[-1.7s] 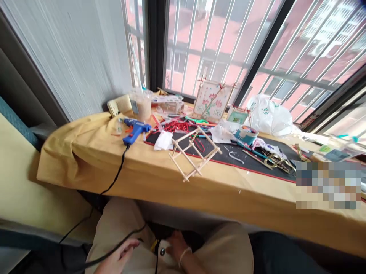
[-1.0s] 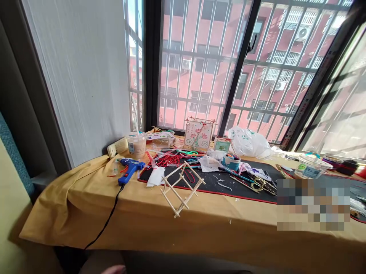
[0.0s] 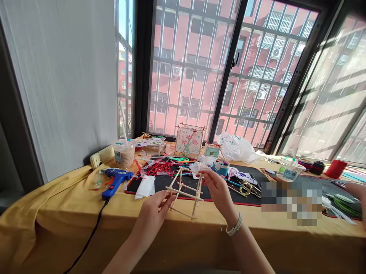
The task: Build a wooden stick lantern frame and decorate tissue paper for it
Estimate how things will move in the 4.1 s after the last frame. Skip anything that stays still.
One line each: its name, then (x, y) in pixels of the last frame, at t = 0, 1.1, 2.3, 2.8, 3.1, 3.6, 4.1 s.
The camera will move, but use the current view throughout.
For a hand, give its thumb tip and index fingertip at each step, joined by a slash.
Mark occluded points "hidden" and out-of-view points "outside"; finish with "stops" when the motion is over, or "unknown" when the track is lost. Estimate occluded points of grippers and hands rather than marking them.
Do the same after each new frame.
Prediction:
wooden stick lantern frame: (186, 193) (193, 189) (193, 190) (192, 190) (193, 189) (189, 187) (191, 191)
left hand: (175, 196)/(176, 198) (188, 202)/(182, 181) (185, 202)/(182, 181) (185, 203)/(178, 179) (186, 206)/(177, 178) (184, 205)/(173, 175) (185, 211)/(175, 179)
right hand: (204, 175)/(198, 174) (205, 172)/(200, 173) (198, 204)/(197, 181) (198, 203)/(198, 181) (198, 202)/(197, 183) (213, 188)/(209, 181) (235, 190)/(231, 191)

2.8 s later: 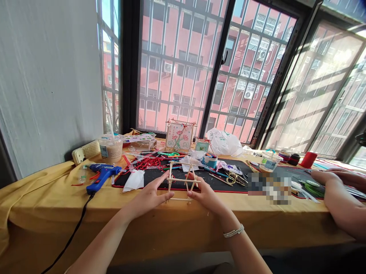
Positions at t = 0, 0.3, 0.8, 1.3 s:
left hand: (174, 192)/(167, 172) (174, 195)/(166, 171) (172, 195)/(163, 168) (173, 200)/(164, 172)
right hand: (186, 193)/(187, 173) (186, 192)/(185, 175) (201, 178)/(197, 173) (222, 181)/(219, 182)

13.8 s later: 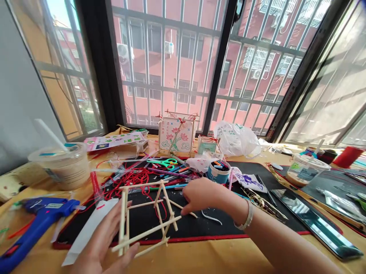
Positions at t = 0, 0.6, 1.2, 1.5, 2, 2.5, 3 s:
loose wooden stick: (183, 209) (179, 177) (177, 166) (177, 185) (177, 186) (180, 186) (178, 189)
left hand: (130, 237)/(120, 202) (131, 233)/(127, 203) (132, 234)/(134, 206) (130, 234)/(140, 215) (128, 233)/(141, 210) (127, 235)/(134, 208) (121, 248)/(135, 207)
right hand: (181, 214)/(189, 202) (188, 187)/(187, 189) (182, 178)/(181, 183) (186, 190)/(186, 193) (184, 188)/(184, 190) (186, 186)/(186, 189) (181, 188)/(181, 191)

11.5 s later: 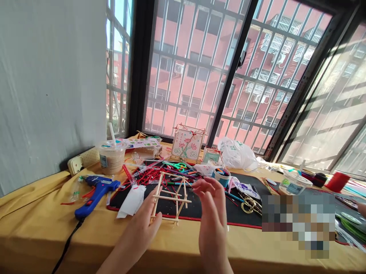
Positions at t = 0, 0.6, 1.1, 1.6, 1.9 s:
loose wooden stick: hidden hidden (190, 185) (190, 176) (192, 167)
right hand: (200, 194)/(197, 178) (186, 173)/(181, 183) (197, 169)/(195, 174) (196, 180)/(196, 183) (197, 175)/(197, 177)

